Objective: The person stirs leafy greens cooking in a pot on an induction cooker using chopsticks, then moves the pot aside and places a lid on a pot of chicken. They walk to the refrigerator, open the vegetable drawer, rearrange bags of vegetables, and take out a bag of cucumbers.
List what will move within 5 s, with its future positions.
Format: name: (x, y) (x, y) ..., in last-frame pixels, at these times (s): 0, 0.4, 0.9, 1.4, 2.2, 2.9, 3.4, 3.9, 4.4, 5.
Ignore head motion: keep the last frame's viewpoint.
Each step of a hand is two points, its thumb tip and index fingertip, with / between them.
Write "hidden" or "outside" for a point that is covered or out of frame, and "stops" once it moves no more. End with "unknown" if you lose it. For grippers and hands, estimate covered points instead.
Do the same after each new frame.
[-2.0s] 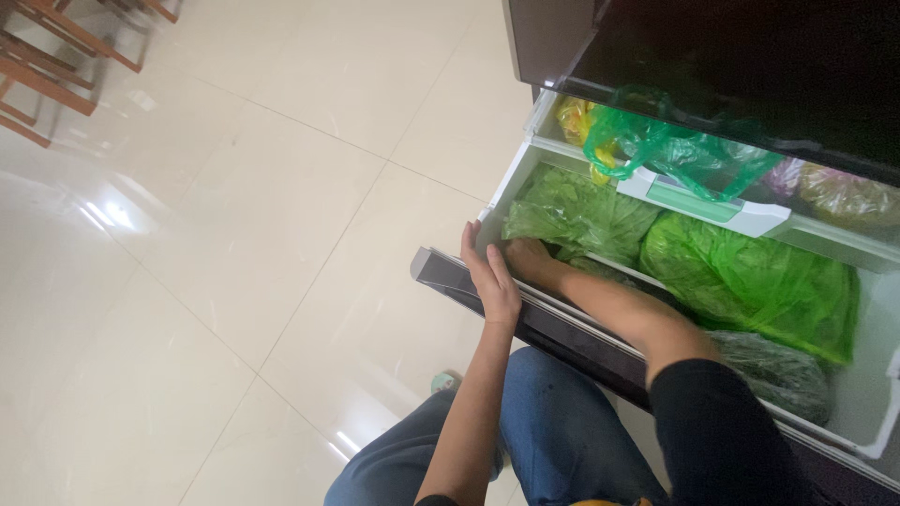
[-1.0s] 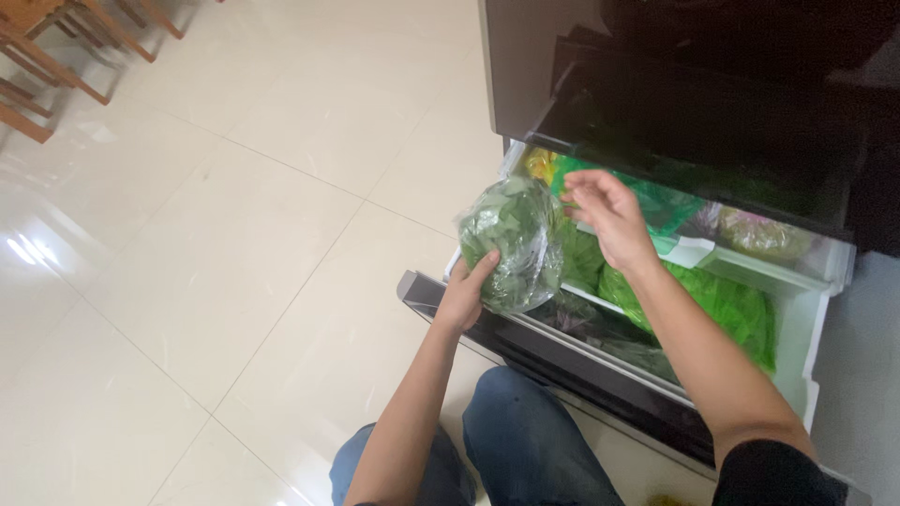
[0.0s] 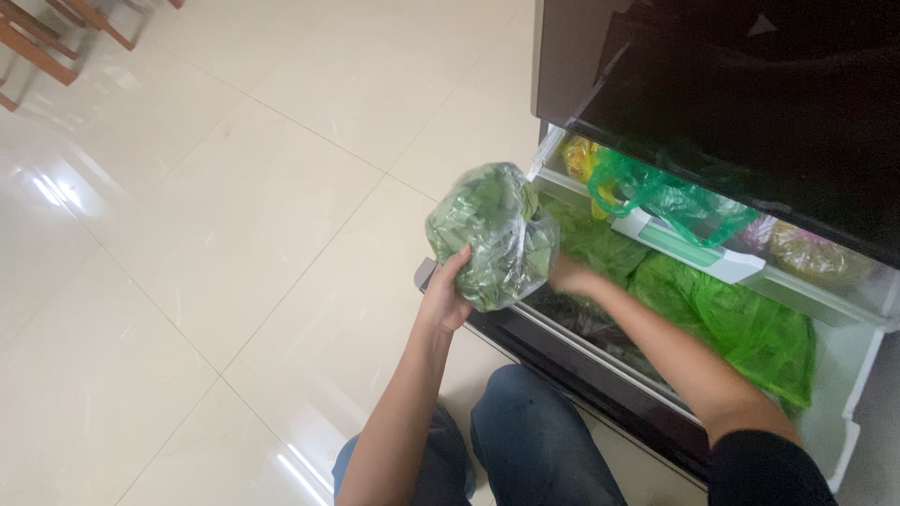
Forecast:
large clear bag of leafy greens: (492, 236) (465, 244) (449, 257) (444, 268) (663, 300) (682, 310) stops
thin purple bag of cucumbers: (598, 326) (598, 326) (598, 326) (598, 326) (598, 326) (598, 326) (596, 335) (604, 347) stops
left hand: (465, 248)/(479, 236) (439, 259)/(450, 246) (416, 278)/(431, 266) (414, 287)/(427, 275) (496, 327)/(497, 313) (482, 324)/(480, 294) (478, 335)/(478, 305) (478, 333)/(479, 302) (487, 325)/(486, 294) (496, 318)/(482, 286)
right hand: (527, 264)/(519, 245) (475, 289)/(468, 271) (516, 316)/(517, 306) (509, 325)/(508, 319) (674, 309)/(686, 265) (517, 368)/(499, 331) (572, 385)/(558, 374) (487, 349)/(496, 353) (489, 338)/(489, 336) (517, 309)/(509, 306)

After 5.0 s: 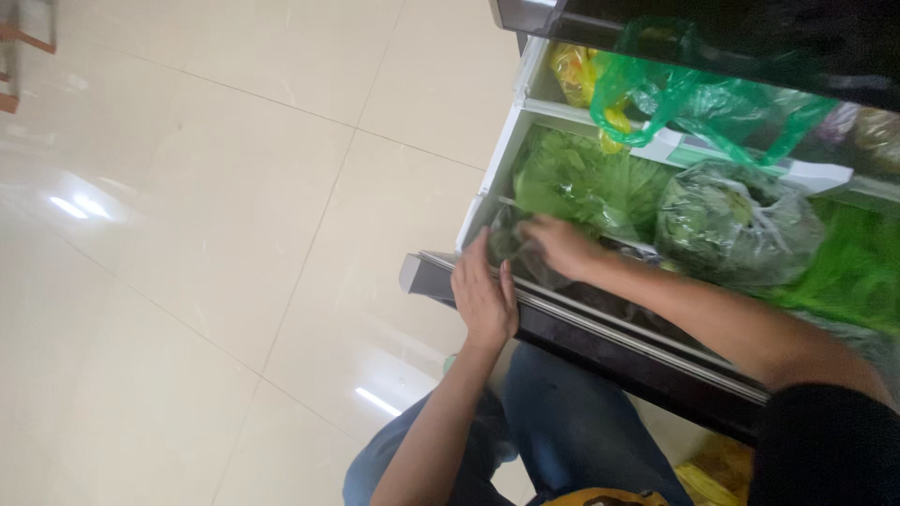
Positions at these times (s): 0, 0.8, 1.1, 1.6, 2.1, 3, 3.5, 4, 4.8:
small clear bag of herbs: (517, 246) (580, 200) (578, 198) (562, 188) (526, 184) (518, 196) (457, 204) (418, 269) (365, 355)
translucent white plastic bag: hidden (594, 269) (593, 266) (591, 258) (619, 231) (587, 255) (607, 224) (619, 192) (474, 196)
thin purple bag of cucumbers: (619, 299) (619, 299) (619, 299) (619, 299) (619, 299) (619, 299) (619, 299) (619, 299) (619, 267)
left hand: (506, 265)/(483, 231) (587, 281)/(532, 187) (585, 273)/(496, 183) (553, 246)/(507, 182) (482, 206)/(521, 189) (480, 204)/(506, 197) (415, 213)/(427, 237) (462, 267)/(427, 213) (462, 237)/(467, 226)
right hand: (534, 237)/(525, 234) (598, 194)/(588, 164) (595, 193)/(588, 163) (588, 193)/(578, 160) (594, 206)/(585, 145) (580, 235)/(579, 225) (604, 200)/(603, 173) (659, 164)/(650, 146) (571, 271)/(561, 258)

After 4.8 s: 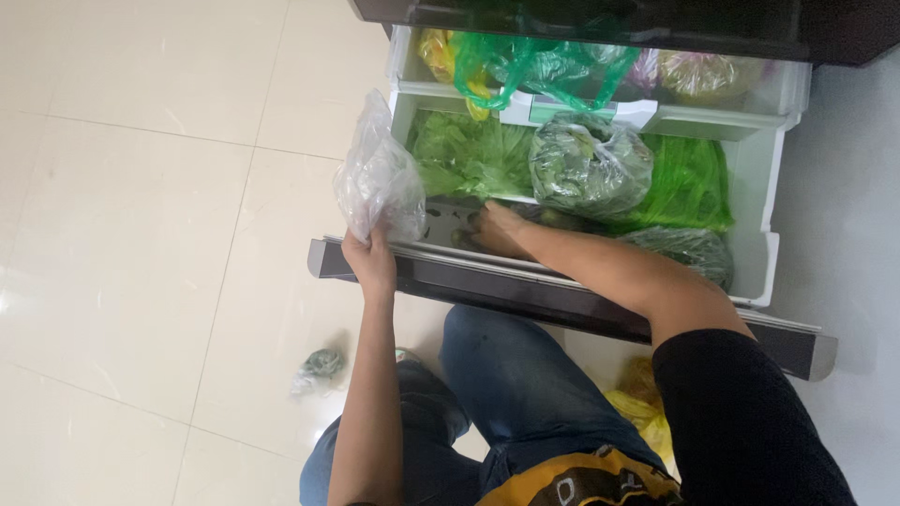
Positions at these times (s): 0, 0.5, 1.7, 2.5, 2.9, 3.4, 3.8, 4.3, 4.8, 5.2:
translucent white plastic bag: (380, 180) (373, 199) (379, 218) (387, 205) (381, 193) (376, 184) (375, 181) (378, 167) (338, 193) (345, 194)
shorter green cucumber: hidden hidden hidden hidden hidden hidden (520, 239) (410, 185) (335, 192) (344, 194)
thin purple bag of cucumbers: (527, 232) (505, 239) (478, 253) (496, 252) (506, 235) (512, 225) (497, 231) (497, 231) (497, 231) (503, 225)
left hand: (376, 220)/(379, 210) (367, 237)/(366, 225) (367, 258)/(367, 239) (375, 244)/(375, 230) (376, 235)/(375, 221) (376, 222)/(378, 214) (373, 220)/(373, 209) (396, 212)/(387, 187) (340, 215)/(345, 201) (344, 219)/(351, 206)
right hand: (488, 244)/(478, 235) (503, 217)/(490, 210) (474, 270)/(469, 263) (480, 264)/(485, 264) (484, 261)/(486, 259) (496, 250)/(492, 247) (490, 218)/(478, 213) (394, 106)/(395, 104) (484, 254)/(479, 256) (476, 246)/(467, 233)

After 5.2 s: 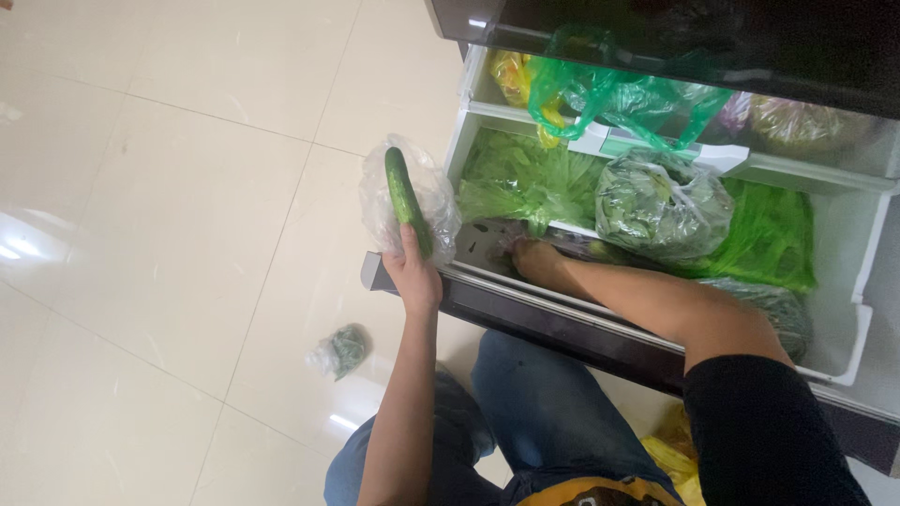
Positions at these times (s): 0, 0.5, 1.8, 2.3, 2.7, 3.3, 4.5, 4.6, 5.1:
large clear bag of leafy greens: (662, 205) (662, 205) (662, 205) (662, 205) (662, 205) (649, 205) (464, 336) stops
translucent white plastic bag: (408, 202) (416, 200) (401, 202) (396, 203) (399, 198) (411, 195) (385, 223) (403, 205) (414, 214)
shorter green cucumber: (406, 202) (416, 198) (420, 201) (412, 200) (418, 193) (432, 193) (406, 219) (424, 206) (435, 218)
longer green cucumber: hidden hidden (443, 204) (435, 202) (438, 196) (458, 199) (436, 222) (453, 211) (465, 224)
thin purple bag of cucumbers: (562, 250) (560, 254) (549, 268) stops
left hand: (404, 227)/(411, 214) (416, 223)/(421, 211) (446, 235)/(413, 212) (440, 234)/(408, 210) (443, 227)/(416, 204) (457, 233)/(430, 205) (440, 262)/(403, 231) (459, 252)/(424, 224) (469, 264)/(434, 237)
right hand: (524, 262)/(515, 247) (535, 266)/(519, 257) (512, 254)/(490, 210) (537, 208)/(512, 178) (530, 220)/(518, 185) (654, 182)/(657, 171) (502, 383)/(488, 367) (568, 335)/(557, 324) (551, 279)/(550, 281)

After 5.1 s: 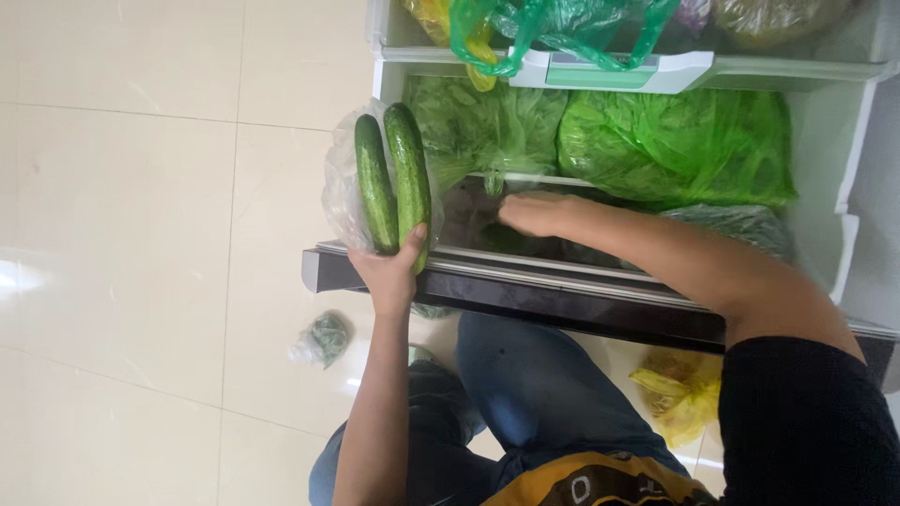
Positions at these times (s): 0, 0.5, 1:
translucent white plastic bag: (349, 183) (346, 197) (349, 203)
shorter green cucumber: (374, 183) (374, 202) (377, 209)
longer green cucumber: (409, 183) (410, 202) (414, 204)
left hand: (422, 227)/(379, 203) (421, 252)/(375, 226) (423, 255)/(384, 232)
right hand: (520, 220)/(520, 222) (503, 219)/(482, 225) (453, 227)/(453, 228)

